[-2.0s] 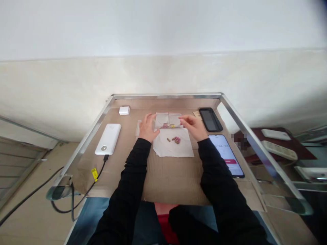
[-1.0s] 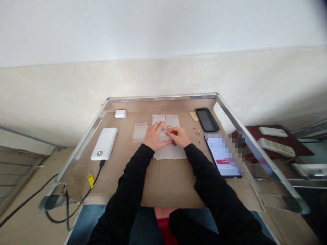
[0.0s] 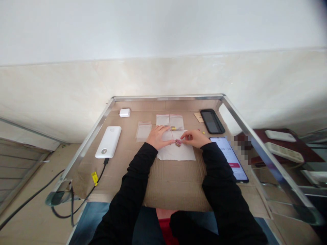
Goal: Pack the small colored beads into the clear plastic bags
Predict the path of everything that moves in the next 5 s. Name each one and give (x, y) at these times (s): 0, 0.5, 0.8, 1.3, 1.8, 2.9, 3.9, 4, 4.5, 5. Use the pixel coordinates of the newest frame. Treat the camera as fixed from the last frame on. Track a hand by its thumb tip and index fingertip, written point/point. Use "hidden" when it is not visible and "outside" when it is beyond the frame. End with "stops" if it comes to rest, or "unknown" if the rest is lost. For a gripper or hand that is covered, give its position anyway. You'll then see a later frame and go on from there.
small pink bead: hidden hidden hidden (179, 141) (178, 133) hidden hidden hidden hidden hidden
right hand: (182, 142)/(182, 140) (180, 143)/(181, 142) (180, 142)/(181, 141) (179, 143)/(180, 142) (179, 135)/(179, 134) (179, 140)/(178, 140) (176, 137)/(176, 137) (175, 137)/(175, 136) (176, 137)/(177, 136) (177, 143)/(180, 142)

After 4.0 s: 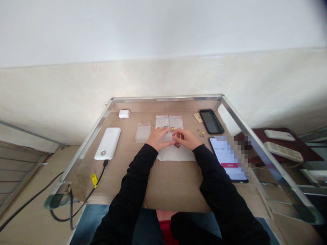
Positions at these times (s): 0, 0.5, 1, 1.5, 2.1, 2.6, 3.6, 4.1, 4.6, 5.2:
right hand: (174, 138)/(174, 137) (176, 138)/(176, 137) (177, 144)/(179, 142) (178, 144)/(181, 144) (178, 141)/(180, 142) (179, 148)/(182, 146) (178, 146)/(180, 144) (180, 145)/(180, 144) (179, 144)/(179, 144) (173, 136)/(173, 135)

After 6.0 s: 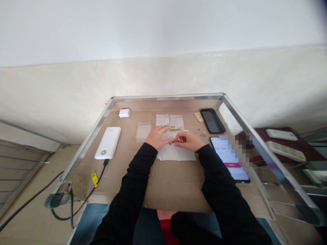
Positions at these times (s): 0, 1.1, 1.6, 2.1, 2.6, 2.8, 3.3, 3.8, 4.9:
clear plastic zip bag: (166, 135) (166, 135) (166, 135) (166, 135) (166, 136) (167, 136) (168, 131) (172, 125) (172, 132)
left hand: (174, 140)/(171, 127) (174, 140)/(170, 127) (174, 140)/(170, 127) (174, 140)/(170, 127) (176, 141)/(173, 128) (174, 140)/(172, 127) (174, 138)/(168, 121) (169, 129)/(168, 130) (168, 129)/(168, 130)
right hand: (175, 144)/(176, 143) (176, 146)/(176, 146) (178, 146)/(176, 145) (176, 137)/(176, 136) (173, 135)/(172, 135) (171, 138)/(171, 138) (177, 130)/(176, 131) (179, 128)/(181, 118) (179, 127)/(174, 131)

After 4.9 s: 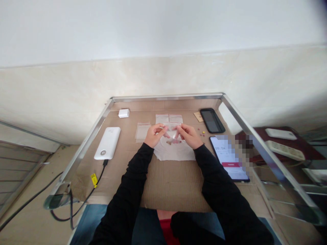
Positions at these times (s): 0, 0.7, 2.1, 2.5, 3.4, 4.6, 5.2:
clear plastic zip bag: (171, 132) (171, 133) (172, 136) (172, 136) (177, 120) stops
left hand: (168, 128)/(167, 130) (167, 128)/(169, 132) (172, 133)/(173, 137) (170, 131)/(172, 138) (160, 124)/(160, 123) (152, 130)/(148, 122) (150, 131)/(146, 121)
right hand: (178, 127)/(173, 131) (177, 127)/(172, 134) (173, 133)/(173, 135) (173, 132)/(174, 135) (180, 126)/(180, 126) (182, 124)/(182, 119) (187, 122)/(186, 121)

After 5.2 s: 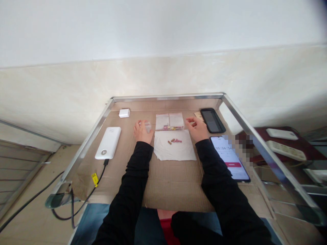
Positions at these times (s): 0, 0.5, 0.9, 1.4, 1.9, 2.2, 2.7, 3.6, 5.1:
clear plastic zip bag: (145, 130) (145, 129) (146, 128) (161, 131) (165, 133) (168, 134) (168, 134) (170, 137) (170, 137)
left hand: (151, 131)/(147, 121) (149, 129)/(148, 126) (147, 128)/(148, 126) (164, 129)/(165, 129) (169, 135)/(172, 131) (175, 141)/(171, 123) (175, 139)/(170, 124) (176, 143)/(174, 131) (175, 143)/(174, 131)
right hand: (187, 122)/(186, 121) (186, 123)/(185, 122) (185, 123)/(184, 123) (179, 124)/(178, 124) (174, 129)/(175, 132) (173, 133)/(175, 135) (178, 133)/(178, 136) (181, 142)/(182, 141) (179, 143)/(180, 142)

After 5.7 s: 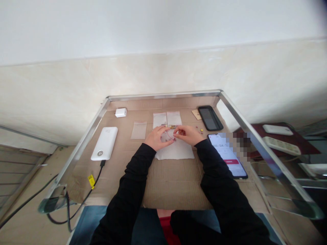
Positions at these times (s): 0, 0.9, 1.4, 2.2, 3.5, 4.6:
clear plastic zip bag: (167, 136) (166, 136) (167, 136) (167, 136) (157, 128) (159, 129)
left hand: (173, 142)/(171, 130) (173, 142)/(171, 130) (173, 142)/(171, 129) (173, 141)/(171, 130) (163, 128)/(157, 117) (165, 131)/(161, 119)
right hand: (175, 135)/(175, 135) (176, 140)/(177, 139) (175, 141)/(176, 139) (177, 140)/(177, 140) (170, 142)/(172, 139) (166, 143)/(168, 142)

